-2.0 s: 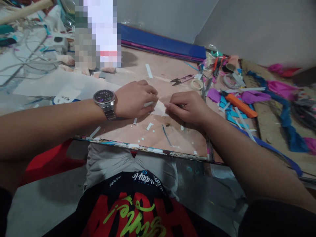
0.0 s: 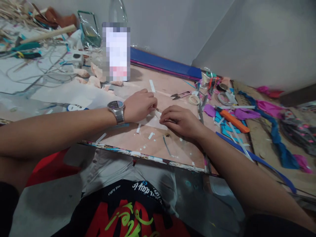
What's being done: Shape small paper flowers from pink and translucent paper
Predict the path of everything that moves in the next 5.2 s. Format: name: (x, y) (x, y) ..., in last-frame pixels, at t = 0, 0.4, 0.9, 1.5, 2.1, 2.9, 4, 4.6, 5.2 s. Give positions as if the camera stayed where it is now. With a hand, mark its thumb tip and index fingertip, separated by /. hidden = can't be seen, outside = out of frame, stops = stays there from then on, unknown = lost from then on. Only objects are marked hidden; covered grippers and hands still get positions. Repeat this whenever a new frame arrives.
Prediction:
small translucent paper piece: (155, 120) (159, 116) (160, 114) (161, 116) stops
left hand: (154, 107)/(154, 109) (156, 108)/(158, 107) (158, 105)/(156, 110) (163, 113)/(161, 115) (163, 112)/(161, 116) (165, 114)/(160, 116) (162, 114)/(159, 116) (163, 113)/(158, 118) (164, 112)/(159, 116)
right hand: (163, 122)/(160, 123) (165, 118)/(166, 117) (167, 115)/(164, 107) (166, 115)/(163, 113) (168, 113)/(163, 113) (165, 114)/(166, 117) (166, 114)/(163, 113) stops

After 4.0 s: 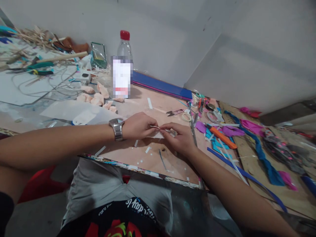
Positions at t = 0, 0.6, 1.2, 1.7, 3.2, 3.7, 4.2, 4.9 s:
left hand: (158, 129)/(156, 131) (159, 129)/(155, 133) (160, 128)/(155, 131) (159, 128)/(154, 131) (158, 128)/(154, 129) (156, 125)/(153, 124) (154, 127)/(154, 125) (153, 129)/(155, 132)

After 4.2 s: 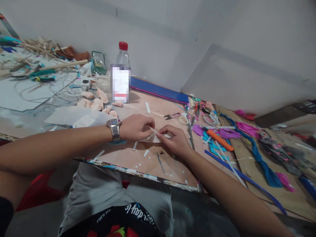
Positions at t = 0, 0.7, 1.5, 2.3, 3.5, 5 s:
left hand: (152, 130)/(152, 129) (151, 133)/(153, 136) (156, 134)/(150, 137) (156, 133)/(152, 135) (158, 135)/(154, 136) (158, 131)/(156, 134)

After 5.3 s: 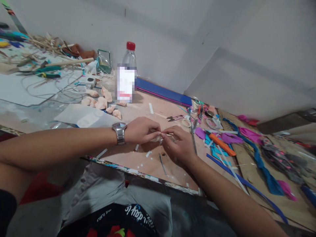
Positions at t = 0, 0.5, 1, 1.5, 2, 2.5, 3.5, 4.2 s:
small translucent paper piece: (160, 138) (160, 138) (159, 138) (159, 139) (158, 140) (157, 139) (156, 141) (155, 142)
left hand: (161, 134)/(158, 135) (162, 135)/(158, 136) (160, 135)/(153, 135) (162, 137)/(156, 138) (160, 137)/(153, 137) (156, 135)/(153, 136) (156, 136)/(153, 137) (155, 137)/(152, 137)
right hand: (162, 133)/(162, 135) (161, 134)/(161, 135) (160, 134)/(160, 136) (160, 136)/(160, 139) (161, 137)/(162, 140) (161, 137)/(160, 138) (158, 139)/(157, 140) (157, 140)/(156, 141)

